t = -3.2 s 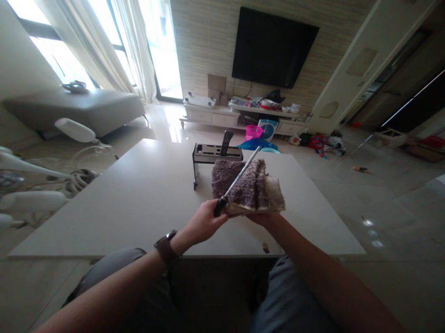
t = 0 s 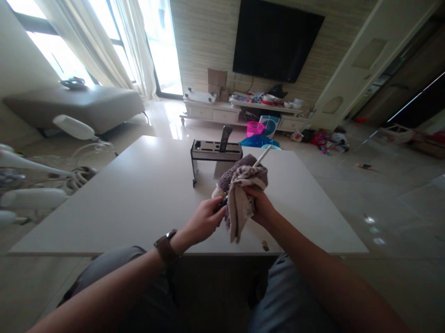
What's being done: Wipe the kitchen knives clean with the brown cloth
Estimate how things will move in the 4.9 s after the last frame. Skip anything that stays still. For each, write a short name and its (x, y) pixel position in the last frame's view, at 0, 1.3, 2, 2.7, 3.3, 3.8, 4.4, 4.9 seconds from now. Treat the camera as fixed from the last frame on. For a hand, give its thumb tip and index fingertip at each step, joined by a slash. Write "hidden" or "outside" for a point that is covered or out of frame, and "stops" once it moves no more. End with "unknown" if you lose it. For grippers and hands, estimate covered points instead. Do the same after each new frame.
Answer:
black-handled honing steel: (238, 186) (240, 188) (239, 197) (239, 196) (236, 195) (238, 188) (235, 192) (240, 196)
brown striped cloth: (241, 188) (242, 186) (250, 183) (256, 180) (247, 185) (239, 191) (237, 190) (266, 175)

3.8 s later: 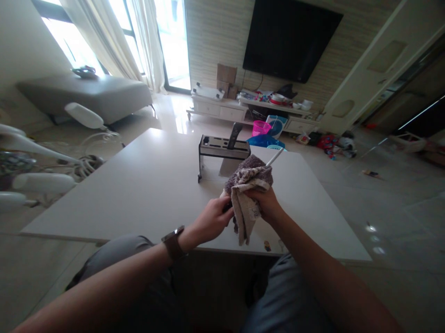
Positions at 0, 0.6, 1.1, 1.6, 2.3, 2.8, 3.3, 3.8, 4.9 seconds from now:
black-handled honing steel: (247, 187) (244, 190) (248, 194) (248, 188) (247, 189) (248, 195) (251, 197) (245, 179) (255, 202)
brown striped cloth: (247, 190) (246, 189) (275, 175) (263, 179) (245, 186) (258, 179) (287, 170) (276, 173) (291, 172)
left hand: (239, 207)/(234, 216) (237, 202)/(229, 217) (241, 207)/(237, 219) (239, 206)/(236, 214) (235, 209)/(235, 214) (241, 210)/(234, 219) (243, 212)/(235, 220) (237, 199)/(232, 211) (246, 216)/(237, 225)
right hand: (243, 190)/(248, 182) (241, 192)/(243, 185) (282, 167)/(278, 166) unknown

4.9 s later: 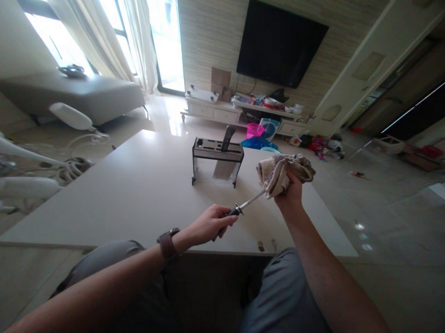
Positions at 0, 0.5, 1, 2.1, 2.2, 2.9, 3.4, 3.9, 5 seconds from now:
black-handled honing steel: (248, 203) (241, 196) (239, 194) (237, 197) (235, 195) (235, 193) (233, 194) (242, 199) (241, 203)
brown striped cloth: (282, 173) (260, 178) (241, 187) (246, 183) (237, 187) (234, 190) (234, 190) hidden (257, 181)
left hand: (239, 217)/(230, 226) (236, 212)/(229, 221) (234, 211)/(232, 218) (232, 218)/(225, 221) (230, 217)/(229, 217) (229, 221)/(231, 217) (230, 221)/(231, 219) (236, 216)/(228, 222) (236, 225)/(229, 229)
right hand: (285, 166)/(282, 164) (262, 173)/(262, 172) (240, 186)/(241, 181) (247, 179)/(247, 176) (236, 186)/(237, 181) (232, 190)/(234, 184) (231, 190)/(234, 183) unknown

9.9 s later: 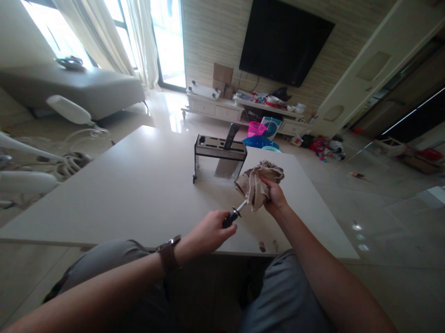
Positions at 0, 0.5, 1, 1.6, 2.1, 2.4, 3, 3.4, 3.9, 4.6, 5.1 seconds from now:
black-handled honing steel: (243, 205) (243, 205) (242, 206) (238, 197) (242, 203) (242, 203) (242, 203) (242, 203) (242, 203) (239, 199) (243, 204)
brown striped cloth: (258, 183) (258, 183) (257, 183) (242, 190) (256, 183) (255, 183) (255, 184) (255, 184) (255, 184) (242, 194) (262, 181)
left hand: (238, 226)/(231, 231) (238, 226)/(231, 232) (238, 226)/(231, 231) (236, 219)/(234, 222) (235, 222)/(228, 228) (236, 223)/(229, 228) (236, 224)/(229, 229) (236, 224)/(230, 229) (237, 224)/(230, 229) (235, 222)/(234, 224) (237, 222)/(229, 229)
right hand: (258, 176)/(257, 174) (258, 176)/(257, 174) (258, 176)/(257, 174) (242, 185)/(243, 180) (257, 177)/(256, 174) (256, 177)/(256, 174) (256, 177)/(255, 174) (256, 177)/(254, 175) (255, 177)/(255, 175) (242, 187)/(243, 183) (263, 174)/(262, 172)

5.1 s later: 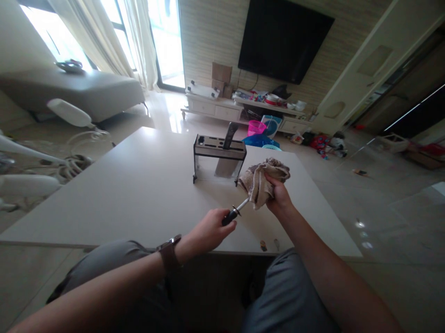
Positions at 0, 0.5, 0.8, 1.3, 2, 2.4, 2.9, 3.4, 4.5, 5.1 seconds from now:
brown striped cloth: (262, 180) (256, 183) stops
right hand: (263, 173)/(262, 171) (257, 176)/(255, 174) stops

